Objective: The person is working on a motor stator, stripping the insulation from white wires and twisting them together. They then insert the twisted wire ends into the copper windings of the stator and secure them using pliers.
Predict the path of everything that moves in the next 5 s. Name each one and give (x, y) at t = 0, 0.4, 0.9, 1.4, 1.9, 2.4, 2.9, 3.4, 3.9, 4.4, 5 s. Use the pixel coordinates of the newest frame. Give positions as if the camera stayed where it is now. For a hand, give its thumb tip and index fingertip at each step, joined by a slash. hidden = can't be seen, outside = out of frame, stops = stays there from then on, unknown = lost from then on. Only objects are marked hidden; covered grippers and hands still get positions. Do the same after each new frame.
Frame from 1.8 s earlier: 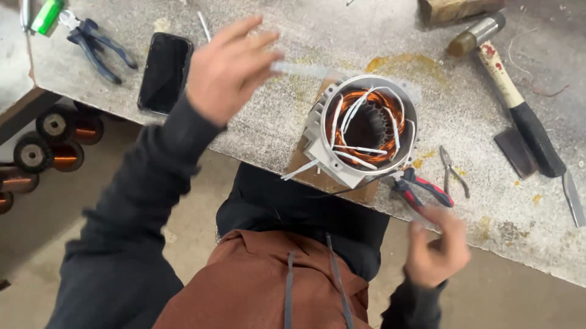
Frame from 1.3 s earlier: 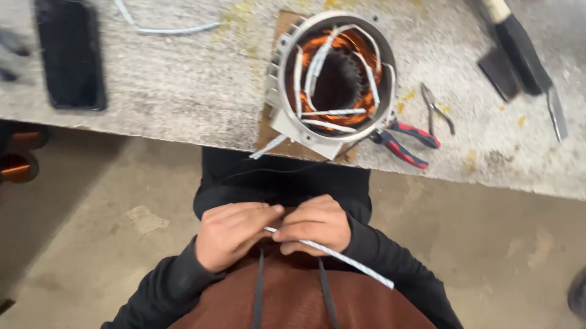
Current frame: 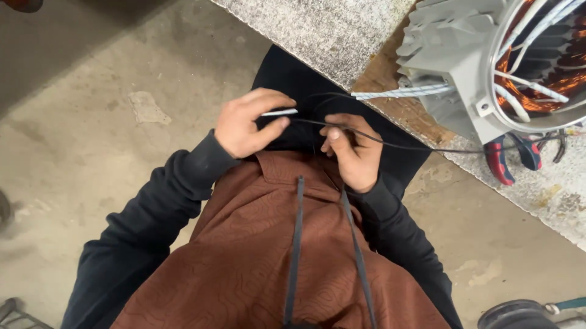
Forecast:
straight white insulation sleeve: (278, 113) (259, 181) (268, 194) (247, 176) (257, 171) (289, 133) (297, 152) (308, 163) (310, 161) (233, 130) (236, 136)
black lead wire: (385, 143) (407, 180) (428, 222) (504, 254) (526, 249) (529, 230) (445, 173) (432, 162) (433, 172) (432, 182) (438, 198)
left hand: (280, 119)/(286, 105) (270, 165)/(275, 154) (280, 175)/(285, 166) (269, 172)/(279, 159) (278, 165)/(284, 160) (273, 145)/(283, 135) (299, 158)/(310, 150) (309, 169)/(322, 155) (311, 166)/(325, 154) (314, 167)/(323, 153) (314, 173)/(314, 166)
right hand: (330, 134)/(329, 123) (353, 162)/(352, 154) (304, 177)/(304, 159) (315, 171)/(319, 161) (316, 184)/(318, 171) (309, 179)/(311, 171) (377, 179)/(375, 163) (358, 177)/(355, 163) (353, 176)/(354, 164) (344, 166)/(353, 161) (309, 183)/(324, 166)

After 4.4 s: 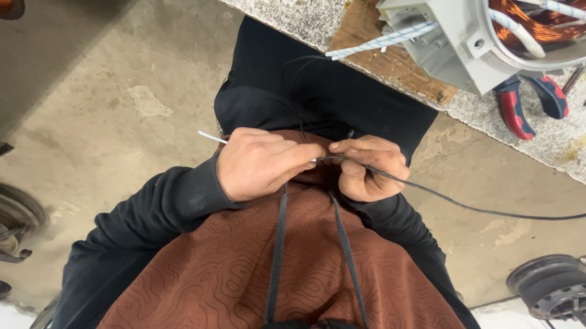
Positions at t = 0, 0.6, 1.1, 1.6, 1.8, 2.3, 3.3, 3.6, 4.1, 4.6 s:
straight white insulation sleeve: (216, 139) (221, 145) (212, 131) (255, 154) (256, 157) (250, 159) (250, 156) (253, 156) (260, 157) (258, 151)
black lead wire: (440, 195) (440, 222) (517, 242) (520, 236) (529, 232) (531, 229) (507, 201) (500, 192) (488, 170) (481, 167)
left hand: (312, 165)/(319, 149) (313, 172)/(311, 164) (304, 175)/(312, 162) (301, 178)/(300, 166) (309, 179)/(308, 169) (302, 181)/(302, 170) (310, 179)/(312, 166) (315, 179)/(315, 168) (320, 177)/(317, 166) (319, 170)/(315, 159)
right hand: (345, 160)/(354, 152) (308, 183)/(321, 164) (315, 172)/(326, 159) (330, 189)/(338, 178) (335, 194)/(342, 177) (344, 192)/(352, 177) (340, 186)/(344, 175) (346, 187)/(350, 171) (346, 177)/(353, 166) (348, 174)/(353, 162)

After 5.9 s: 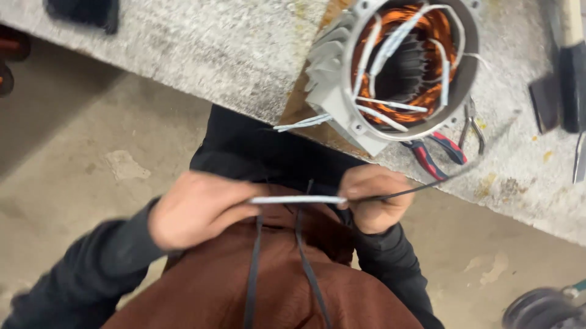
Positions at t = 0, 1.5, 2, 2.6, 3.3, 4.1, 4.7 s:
straight white insulation sleeve: (295, 199) (380, 161) (426, 142) (515, 58) (518, 54) hidden hidden
black lead wire: (417, 189) (305, 217) (402, 204) (491, 153) (546, 48) hidden hidden
left hand: (258, 219)/(264, 195) (284, 213)/(308, 192) (517, 106)/(489, 90) (519, 70)/(522, 42) (533, 62)/(535, 40) (542, 62)/(553, 49) (529, 68)/(532, 56)
right hand: (348, 204)/(343, 195) (395, 157)/(373, 157) (426, 148)/(439, 137) outside (572, 41)/outside (540, 54)/(575, 36) (536, 57)/(565, 40)

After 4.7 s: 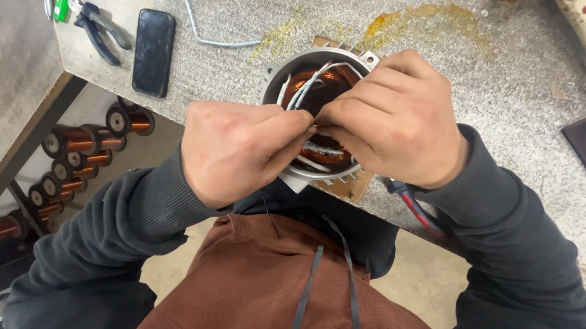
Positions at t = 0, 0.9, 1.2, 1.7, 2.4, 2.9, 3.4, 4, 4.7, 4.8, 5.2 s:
straight white insulation sleeve: hidden (266, 135) (277, 130) (287, 132) (290, 130) (294, 132) (168, 132) (281, 136) (297, 136) stops
black lead wire: hidden (296, 127) (291, 127) (217, 120) (99, 108) (109, 115) (118, 121) (136, 137) (151, 158) (152, 163) (161, 156)
left hand: (306, 136)/(302, 126) (255, 148)/(259, 141) (264, 140)/(274, 127) (281, 139)/(283, 127) (271, 138)/(275, 134) (289, 141)/(280, 133) (284, 139)/(286, 131) (284, 140)/(272, 130) (277, 145)/(277, 145) (278, 145)/(277, 143) (284, 145)/(285, 131)
right hand: (329, 124)/(328, 111) (316, 125)/(315, 119) (312, 127)/(307, 121) (312, 128)/(307, 123) (318, 126)/(312, 122) (321, 128)/(310, 124) (326, 126)/(311, 123) (315, 131)/(308, 122) stops

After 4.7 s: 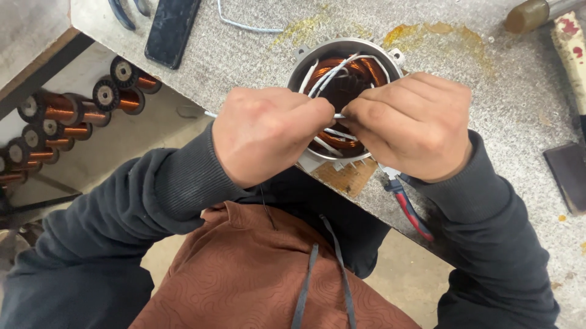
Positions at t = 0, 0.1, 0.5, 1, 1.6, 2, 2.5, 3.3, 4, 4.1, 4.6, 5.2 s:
straight white insulation sleeve: (337, 116) (335, 117) (332, 116) (335, 117) (327, 111) (331, 113) (309, 149) (286, 187) (256, 177) (257, 177) (259, 180) (266, 186)
black lead wire: (188, 111) (188, 117) (197, 112) (208, 106) (188, 122) (176, 133) (198, 133) (195, 204) (181, 214) (182, 216) (181, 219) (177, 200)
left hand: (314, 122)/(317, 122) (315, 122)/(317, 120) (322, 124)/(324, 111) (326, 125)/(326, 116) (320, 119)/(319, 107) (323, 120)/(320, 113) (328, 124)/(328, 118) (182, 208)/(194, 202) (169, 216)/(178, 220) (168, 219)/(176, 223) (162, 223)/(170, 227) (171, 215)/(188, 205)
right hand: (356, 118)/(354, 109) (353, 118)/(353, 109) (350, 117)/(350, 107) (352, 118)/(348, 110) (345, 116)/(347, 104) (346, 113)/(349, 106) (352, 114)/(347, 108) (332, 179)/(333, 171) (210, 187)/(198, 204) (211, 187)/(197, 206) (220, 184)/(202, 207) (241, 181)/(225, 185)

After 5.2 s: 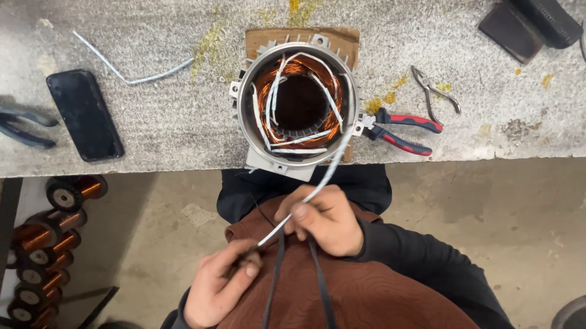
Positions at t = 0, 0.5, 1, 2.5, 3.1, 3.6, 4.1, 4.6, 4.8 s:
straight white insulation sleeve: (314, 192) (316, 193) (314, 205) (316, 210) (320, 161) (315, 111) (329, 93) (316, 105) (313, 113)
black lead wire: (249, 251) hidden hidden hidden (277, 196) (204, 132) hidden hidden hidden
motor stator with copper windings: (297, 106) (305, 92) (304, 93) (313, 103) stops
left hand: (254, 267)/(260, 250) (272, 253)/(279, 256) (269, 267)/(268, 274) (273, 268)/(270, 271) (295, 196)/(292, 169) (311, 124)/(301, 99) (333, 100)/(321, 93) (323, 110)/(318, 79) (318, 117)/(316, 102)
right hand: (298, 206)/(283, 216) (318, 178)/(305, 206) (321, 167)/(311, 200) (358, 141)/(338, 167) (335, 151)/(335, 138) (336, 96)/(339, 82) (335, 87)/(338, 74) (435, 111)/(435, 92) (457, 107)/(465, 83)

